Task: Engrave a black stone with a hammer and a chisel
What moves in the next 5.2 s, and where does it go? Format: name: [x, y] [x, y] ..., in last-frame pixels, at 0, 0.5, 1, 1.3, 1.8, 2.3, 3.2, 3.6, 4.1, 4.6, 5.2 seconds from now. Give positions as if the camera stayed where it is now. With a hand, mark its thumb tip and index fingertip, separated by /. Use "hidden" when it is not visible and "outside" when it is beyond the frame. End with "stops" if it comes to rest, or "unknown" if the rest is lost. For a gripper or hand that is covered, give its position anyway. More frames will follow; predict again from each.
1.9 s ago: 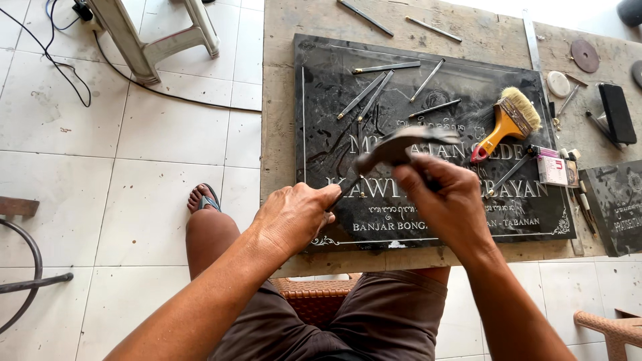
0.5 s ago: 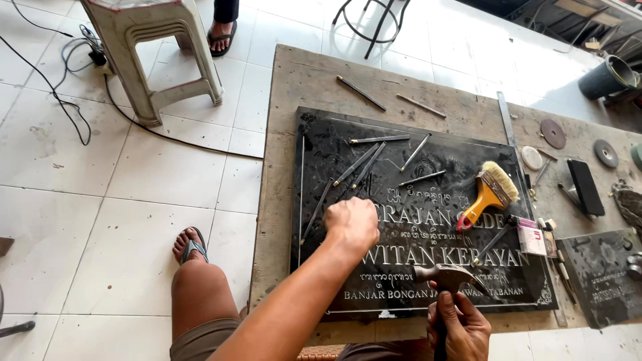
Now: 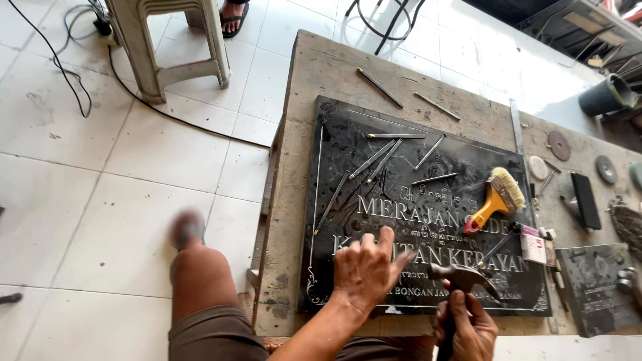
claw hammer with dark handle: [458, 287] [476, 301] [480, 339] [503, 324] [476, 289] [460, 263] [424, 212] [414, 201] [394, 208] [405, 223] [450, 292]
thin steel chisel: hidden hidden hidden hidden [400, 279] [389, 271] [366, 241] [358, 236] [349, 237] [354, 252] [291, 244]
left hand: [405, 252]/[385, 240] [417, 307]/[417, 312] outside/[414, 348] [422, 326]/[429, 325] [392, 285]/[378, 293] [387, 268]/[374, 282] [365, 248]/[361, 261] [356, 245]/[355, 259] [348, 245]/[350, 258] [352, 254]/[350, 271] [379, 312]/[370, 314]
right hand: [456, 291]/[443, 283] [476, 301]/[465, 295] [463, 334]/[463, 348] [494, 327]/[479, 318] [472, 294]/[459, 308] [451, 274]/[446, 276] [415, 235]/[409, 238] [404, 227]/[399, 211] [392, 223]/[390, 219] [401, 244]/[396, 234] [441, 299]/[444, 321]

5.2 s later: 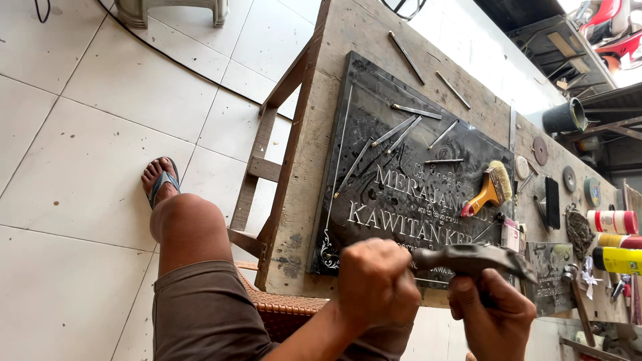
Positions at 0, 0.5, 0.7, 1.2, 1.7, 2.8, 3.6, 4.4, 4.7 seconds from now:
claw hammer with dark handle: [469, 267] [439, 255] [414, 260] [430, 203] [429, 172] [416, 202] [416, 226] [458, 250] [461, 233]
thin steel chisel: [318, 202] [262, 187] [309, 198] [340, 207] [332, 209] [321, 229] [270, 195] [361, 225] [365, 228]
left hand: [404, 279]/[395, 280] [276, 196]/[277, 186] [327, 216]/[320, 205] [342, 234]/[335, 204] [334, 232]/[327, 223] [322, 229]/[301, 208] [287, 208]/[286, 200] [355, 243]/[352, 229] [354, 245]/[356, 231]
right hand: [461, 273]/[458, 293] [427, 279]/[424, 263] [410, 281]/[408, 262] [430, 226]/[425, 217] [430, 190]/[418, 187] [414, 216]/[404, 214] [406, 240]/[397, 230] [450, 265]/[446, 256] [452, 248]/[450, 238]

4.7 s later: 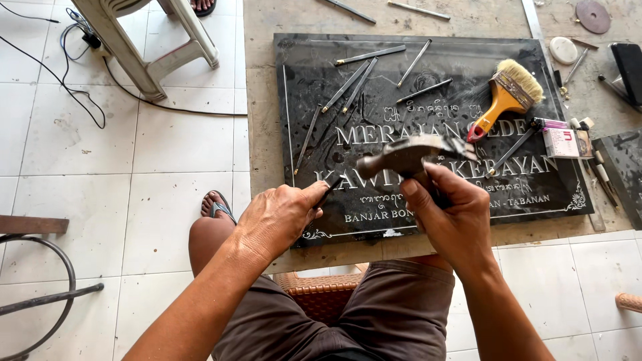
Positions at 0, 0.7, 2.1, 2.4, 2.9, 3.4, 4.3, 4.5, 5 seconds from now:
claw hammer with dark handle: [411, 163] [394, 146] [434, 165] [425, 157] [388, 141] [423, 145] [283, 307] [285, 316] [242, 256]
thin steel chisel: [327, 194] [327, 192] [338, 190] [334, 187] [326, 179] hidden hidden hidden hidden
left hand: [320, 213]/[320, 199] [318, 214]/[312, 208] [339, 186]/[333, 202] [334, 185]/[330, 200] [325, 177]/[326, 197] [282, 199]/[271, 210] [301, 309]/[299, 303] [294, 306]/[294, 305] [282, 259]/[285, 267]
right hand: [404, 182]/[403, 172] [384, 173]/[383, 173] [427, 175]/[425, 185] [420, 169]/[421, 190] [388, 163]/[385, 148] [419, 161]/[421, 171] [303, 293]/[289, 269] [295, 267]/[317, 275] [277, 234]/[281, 221]

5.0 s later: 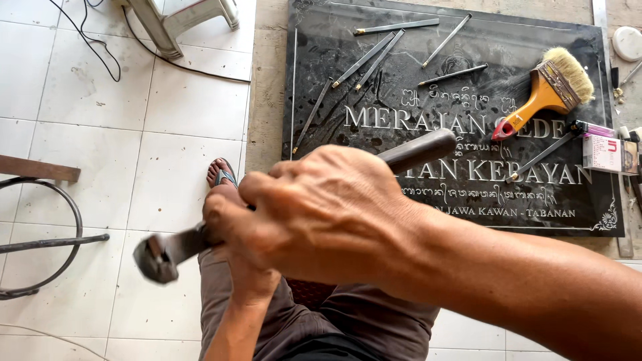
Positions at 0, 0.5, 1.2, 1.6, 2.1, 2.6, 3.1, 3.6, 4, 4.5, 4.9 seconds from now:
claw hammer with dark handle: [196, 241] [319, 156] [460, 170] [436, 167] [426, 132] [433, 133] [425, 172] [410, 168] [367, 111] [388, 134] [411, 168]
thin steel chisel: hidden hidden [340, 192] [336, 177] [323, 170] [261, 165] [206, 161] [295, 165] [302, 170] [269, 182] [118, 146]
left hand: [267, 240]/[269, 248] [270, 196]/[254, 172] [344, 185]/[332, 198] [336, 179]/[325, 192] [323, 165]/[315, 184] [361, 197]/[365, 182] [227, 164]/[239, 158] [299, 187]/[296, 179] [305, 190]/[298, 180] [281, 187]/[267, 173] [142, 156]/[155, 150]
right hand: [239, 221]/[248, 207] [308, 190]/[314, 162] [446, 176]/[448, 174] [421, 175]/[426, 185] [410, 158]/[410, 155] [428, 148]/[427, 155] [417, 177]/[409, 183] [395, 181]/[398, 182] [354, 147]/[361, 142] [380, 155]/[382, 162] [397, 174]/[402, 191]

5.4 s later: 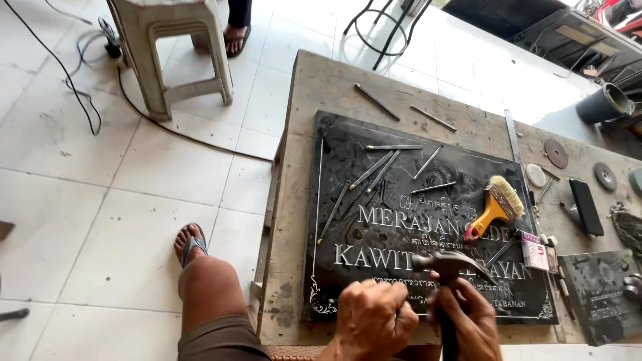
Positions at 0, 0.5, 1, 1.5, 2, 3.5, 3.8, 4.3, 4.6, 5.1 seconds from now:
claw hammer with dark handle: [447, 275] [469, 295] [463, 287] [443, 268] [432, 246] [420, 257] [425, 261] [404, 273] [387, 276] [347, 282]
thin steel chisel: [279, 262] [394, 295] [387, 289] [383, 275] [375, 265] [235, 248] [255, 231] [247, 260] [267, 286] [258, 302]
left hand: [405, 302]/[399, 305] [395, 294]/[381, 303] [391, 287]/[377, 297] [383, 274]/[371, 287] [376, 265]/[367, 278] [252, 255]/[253, 244] [279, 243]/[280, 232] [270, 269]/[279, 257] [294, 289]/[291, 280] [295, 304]/[281, 288]
right hand: [440, 290]/[431, 278] [465, 304]/[455, 294] [452, 296]/[441, 295] [444, 275]/[440, 293] [430, 260]/[426, 269] [422, 269]/[413, 265] [423, 277]/[422, 279] [398, 294]/[394, 284] [383, 297]/[382, 286] [346, 298]/[351, 278]

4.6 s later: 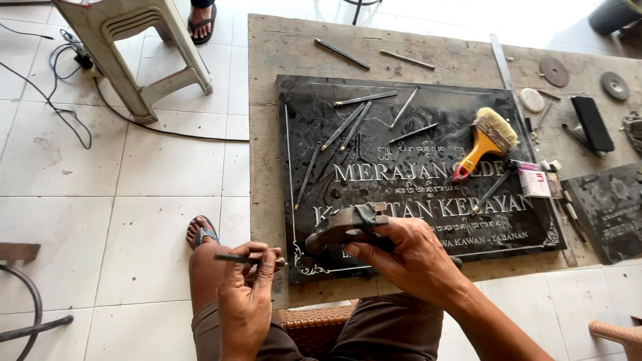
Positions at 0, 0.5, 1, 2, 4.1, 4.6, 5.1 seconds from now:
claw hammer with dark handle: [353, 229] [302, 241] [333, 225] [334, 193] [264, 187] [412, 240] [465, 256]
thin steel chisel: [243, 260] [242, 276] [275, 241] [304, 238] [243, 278] [302, 281] [372, 285]
left hand: [270, 258]/[267, 250] [280, 273]/[264, 260] [294, 258]/[289, 237] [305, 251]/[298, 243] [269, 299]/[260, 286] [278, 244]/[260, 234] [377, 283]/[367, 286]
right hand: [350, 249]/[351, 240] [300, 256]/[308, 236] [320, 252]/[325, 232] [325, 219]/[336, 211] [276, 209]/[274, 194] [410, 254]/[404, 251] [456, 272]/[449, 263]

